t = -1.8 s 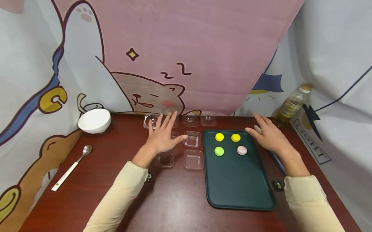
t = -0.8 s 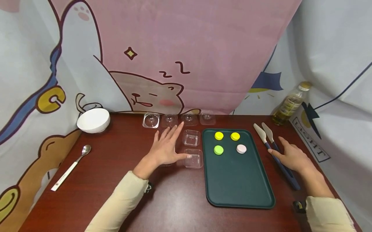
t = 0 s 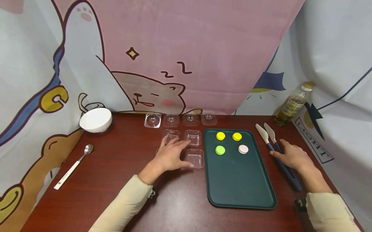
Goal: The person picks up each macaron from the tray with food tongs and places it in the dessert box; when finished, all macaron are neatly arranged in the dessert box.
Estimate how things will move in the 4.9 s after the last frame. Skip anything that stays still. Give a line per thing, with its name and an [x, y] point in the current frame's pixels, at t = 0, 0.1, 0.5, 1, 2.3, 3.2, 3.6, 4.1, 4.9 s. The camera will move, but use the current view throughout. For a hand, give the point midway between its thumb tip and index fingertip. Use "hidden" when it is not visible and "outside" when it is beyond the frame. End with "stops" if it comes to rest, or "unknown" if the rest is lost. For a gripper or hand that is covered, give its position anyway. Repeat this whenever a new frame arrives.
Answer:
blue and cream food tongs: [277, 153] [277, 153] [277, 153] [276, 152] [284, 147] [261, 146] [255, 148] [252, 149] [249, 151]
right hand: [282, 147] [282, 147] [281, 147] [281, 149] [288, 146] [267, 149] [261, 150] [258, 151] [255, 152]

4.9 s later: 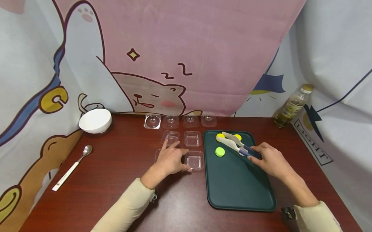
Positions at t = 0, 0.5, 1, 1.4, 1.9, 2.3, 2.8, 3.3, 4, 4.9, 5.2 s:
blue and cream food tongs: [249, 152] [248, 152] [249, 150] [251, 148] [250, 148] [249, 152] [246, 154] [242, 159] [234, 165] [230, 168] [230, 168]
yellow macaron: [220, 137] [220, 137] [221, 134] [221, 131] [220, 131] [218, 135] [215, 139] [209, 143] [201, 154] [197, 158] [196, 158]
right hand: [254, 154] [253, 153] [255, 152] [256, 150] [256, 151] [255, 154] [252, 157] [248, 161] [240, 168] [236, 171] [236, 171]

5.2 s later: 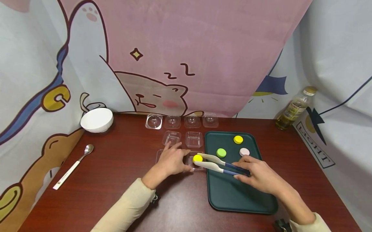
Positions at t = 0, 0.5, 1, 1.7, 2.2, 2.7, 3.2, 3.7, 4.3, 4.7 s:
blue and cream food tongs: [231, 169] [231, 169] [231, 169] [237, 164] [247, 154] [260, 146] [264, 149] stops
left hand: [196, 161] [196, 160] [196, 161] [197, 160] [198, 147] [195, 133] [196, 135] [196, 137] stops
right hand: [238, 173] [237, 172] [238, 172] [244, 167] [255, 158] [266, 150] [270, 153] stops

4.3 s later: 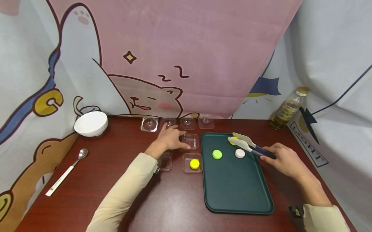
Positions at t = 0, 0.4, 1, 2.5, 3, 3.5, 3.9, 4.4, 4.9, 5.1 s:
blue and cream food tongs: [259, 151] [259, 151] [259, 151] [259, 150] [255, 146] [244, 141] [237, 141] [224, 145] [219, 146] [219, 146]
yellow macaron: [234, 140] [234, 140] [234, 140] [233, 138] [227, 133] [216, 129] [209, 130] [197, 136] [192, 139] [192, 139]
right hand: [267, 154] [266, 153] [266, 153] [268, 153] [262, 148] [252, 143] [244, 143] [231, 145] [226, 147] [225, 147]

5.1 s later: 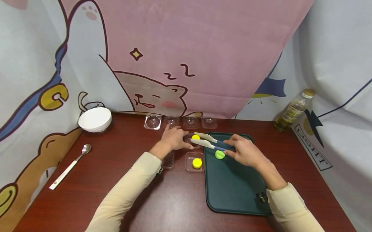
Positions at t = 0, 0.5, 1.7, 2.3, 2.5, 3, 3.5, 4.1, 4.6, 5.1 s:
blue and cream food tongs: [222, 146] [220, 147] [228, 148] [250, 157] [254, 161] [255, 163] [253, 165] [251, 167] [250, 166] [253, 164]
left hand: [195, 140] [195, 140] [194, 140] [184, 132] [178, 132] [173, 134] [173, 137] stops
right hand: [228, 147] [226, 148] [235, 150] [258, 159] [262, 164] [263, 166] stops

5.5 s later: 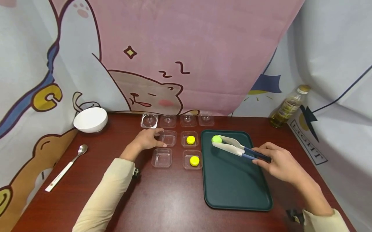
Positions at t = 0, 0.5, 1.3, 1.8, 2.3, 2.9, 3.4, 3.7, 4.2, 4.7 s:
blue and cream food tongs: [249, 154] [241, 144] [217, 135] [203, 134] [197, 140] [194, 140] [194, 140] [194, 140] [197, 139] [220, 136]
green macaron: [217, 140] [209, 131] [187, 125] [175, 127] [170, 136] [168, 137] stops
right hand: [257, 157] [249, 147] [224, 137] [209, 135] [202, 141] [199, 141] [199, 141] [199, 142] [203, 141] [226, 138]

